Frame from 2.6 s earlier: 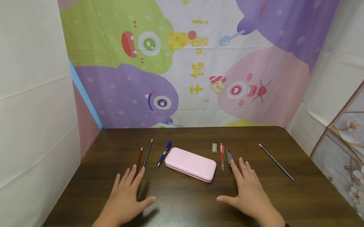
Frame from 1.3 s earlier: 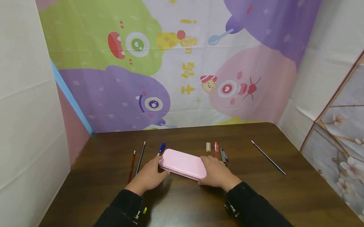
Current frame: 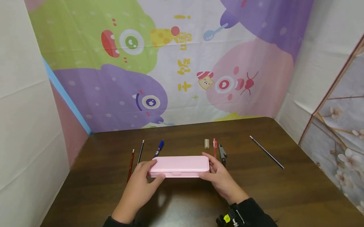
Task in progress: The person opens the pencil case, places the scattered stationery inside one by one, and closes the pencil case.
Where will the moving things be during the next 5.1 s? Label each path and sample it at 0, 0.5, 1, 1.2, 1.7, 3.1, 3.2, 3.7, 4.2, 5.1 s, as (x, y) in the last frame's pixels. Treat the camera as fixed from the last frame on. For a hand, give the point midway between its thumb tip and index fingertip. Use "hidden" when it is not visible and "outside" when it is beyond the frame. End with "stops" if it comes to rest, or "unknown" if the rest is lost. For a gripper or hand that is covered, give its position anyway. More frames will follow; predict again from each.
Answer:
pink pencil case: (180, 166) (183, 170) (182, 173) (184, 173) (185, 173) (187, 175) (184, 175) (182, 175) (181, 176) (176, 176)
left hand: (160, 165) (165, 167) (164, 170) (167, 171) (181, 172) (181, 171) (175, 169) (156, 172) (155, 173) (148, 170)
right hand: (198, 160) (199, 165) (196, 170) (197, 169) (196, 169) (194, 170) (194, 169) (195, 168) (194, 170) (192, 172)

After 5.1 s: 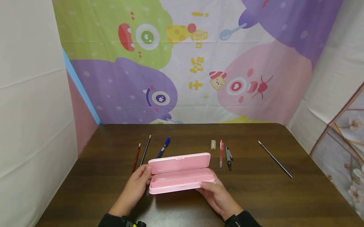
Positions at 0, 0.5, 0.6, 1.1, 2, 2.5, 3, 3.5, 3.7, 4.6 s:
pink pencil case: (181, 174) (179, 174) (179, 177) (181, 182) stops
left hand: (153, 165) (153, 165) (153, 165) (155, 169) (158, 171) (162, 174) (164, 185) (164, 187) unknown
right hand: (197, 171) (199, 173) (199, 174) (199, 181) (198, 187) (198, 188) (198, 188) (198, 188) (198, 188) (210, 177)

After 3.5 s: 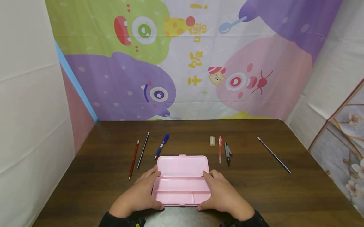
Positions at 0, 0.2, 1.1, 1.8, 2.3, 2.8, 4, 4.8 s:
dark striped pencil: (274, 155) (274, 155) (274, 155) (274, 155) (274, 155) (265, 147) (263, 150) (233, 152)
right hand: (197, 185) (197, 185) (210, 174) (247, 147) (255, 149) (264, 153) (263, 157) (228, 147)

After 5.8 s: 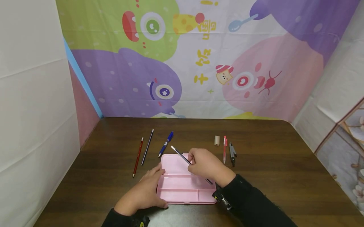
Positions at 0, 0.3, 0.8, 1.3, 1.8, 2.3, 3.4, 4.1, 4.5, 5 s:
dark striped pencil: (191, 165) (186, 170) (185, 176) (185, 183) (185, 187) (183, 188) (187, 189) stops
gray drawing compass: (233, 154) (233, 154) (233, 154) (233, 154) (233, 154) (233, 154) (233, 154) (233, 149) (232, 149) (223, 150)
right hand: (187, 162) (185, 168) (185, 174) (185, 180) (185, 182) (186, 183) (228, 151) (230, 154) (231, 155) (223, 153)

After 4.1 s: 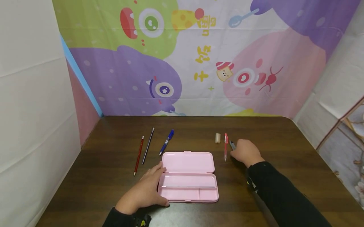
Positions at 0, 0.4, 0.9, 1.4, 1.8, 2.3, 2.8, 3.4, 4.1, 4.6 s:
gray drawing compass: (234, 148) (233, 148) (225, 148) (204, 157) (186, 171) (177, 182) (175, 187) (175, 192) (174, 195) (175, 196)
right hand: (231, 152) (232, 153) (224, 151) (204, 159) (189, 172) (179, 182) (178, 184) (176, 186) (179, 192) (181, 193)

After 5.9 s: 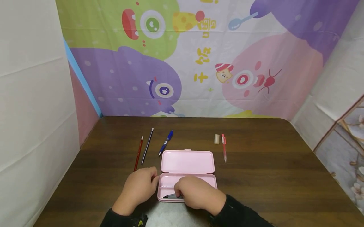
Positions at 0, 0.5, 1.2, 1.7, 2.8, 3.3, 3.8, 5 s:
pink pencil case: (188, 175) (188, 175) (188, 175) (188, 175) (195, 182) stops
dark striped pencil: (168, 187) (168, 187) (168, 187) (168, 187) (193, 192) (195, 192) stops
gray drawing compass: (175, 197) (176, 196) (181, 197) (181, 197) (182, 197) (183, 198) (188, 200) (189, 201)
red pen: (225, 148) (225, 148) (225, 148) (225, 148) (222, 141) (221, 140) (220, 140) (228, 147)
left hand: (158, 176) (166, 181) (166, 184) (166, 184) (165, 188) (169, 182) (174, 185) (174, 188)
right hand: (182, 191) (181, 192) (200, 161) (217, 144) (220, 149) (219, 148) (217, 147) (224, 146)

